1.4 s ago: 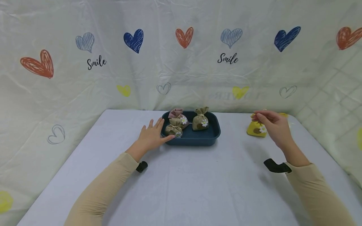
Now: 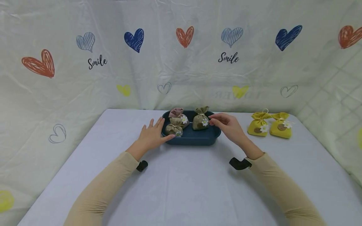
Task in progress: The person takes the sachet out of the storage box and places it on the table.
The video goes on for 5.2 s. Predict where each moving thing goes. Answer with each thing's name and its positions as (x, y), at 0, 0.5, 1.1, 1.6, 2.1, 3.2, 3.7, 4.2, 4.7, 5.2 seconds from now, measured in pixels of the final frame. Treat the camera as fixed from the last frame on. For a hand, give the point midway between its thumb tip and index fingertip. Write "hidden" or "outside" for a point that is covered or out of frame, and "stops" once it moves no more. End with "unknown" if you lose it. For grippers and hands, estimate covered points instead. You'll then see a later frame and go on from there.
beige drawstring sachet with white flower: (174, 129) (174, 129) (174, 129) (174, 129) (174, 129) (174, 127) (175, 126) (175, 125) (176, 124) (179, 122)
right hand: (216, 119) (204, 121) (193, 122) (188, 125) (186, 127) (182, 130) (182, 131) (182, 127) (184, 122) (188, 118)

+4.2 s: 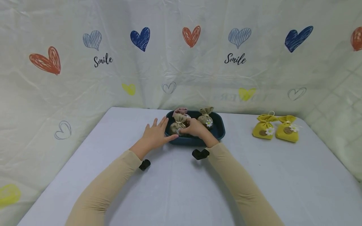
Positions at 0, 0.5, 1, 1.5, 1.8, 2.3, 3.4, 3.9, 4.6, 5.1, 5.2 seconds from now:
beige drawstring sachet with white flower: (179, 126) (180, 125) (184, 123) (186, 122) (189, 121) (195, 121) (209, 122) (219, 122) (230, 122) (238, 123) (241, 123)
right hand: (186, 127) (188, 122) (192, 119) (197, 117) (200, 118) (205, 117) (221, 118) (230, 120) (241, 120) (250, 122) (252, 122)

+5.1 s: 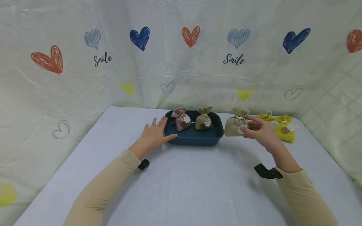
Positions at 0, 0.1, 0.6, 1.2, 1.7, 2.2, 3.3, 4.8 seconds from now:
beige drawstring sachet with white flower: (236, 124) (239, 123) (247, 123) (256, 123) (268, 125) (279, 128) (293, 133) (311, 140)
right hand: (248, 122) (250, 123) (260, 123) (270, 123) (279, 125) (290, 128) (305, 132) (326, 138)

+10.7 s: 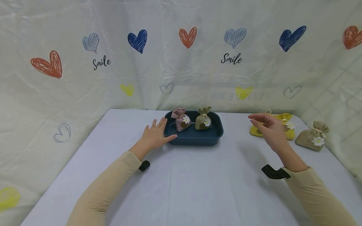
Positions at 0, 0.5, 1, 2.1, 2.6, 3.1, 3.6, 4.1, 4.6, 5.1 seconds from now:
right hand: (256, 119) (239, 120) (226, 121) (206, 120) (200, 121) (194, 119) (191, 117) (190, 118) stops

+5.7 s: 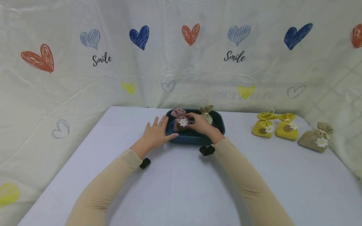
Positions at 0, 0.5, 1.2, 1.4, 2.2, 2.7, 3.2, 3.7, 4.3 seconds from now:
pink drawstring sachet with white flower: (181, 121) (180, 121) (180, 120) (180, 120) (180, 121) (182, 122) (184, 122) (187, 121) (193, 119)
right hand: (191, 120) (189, 119) (189, 119) (189, 119) (189, 120) (191, 121) (193, 121) (196, 121) (203, 118)

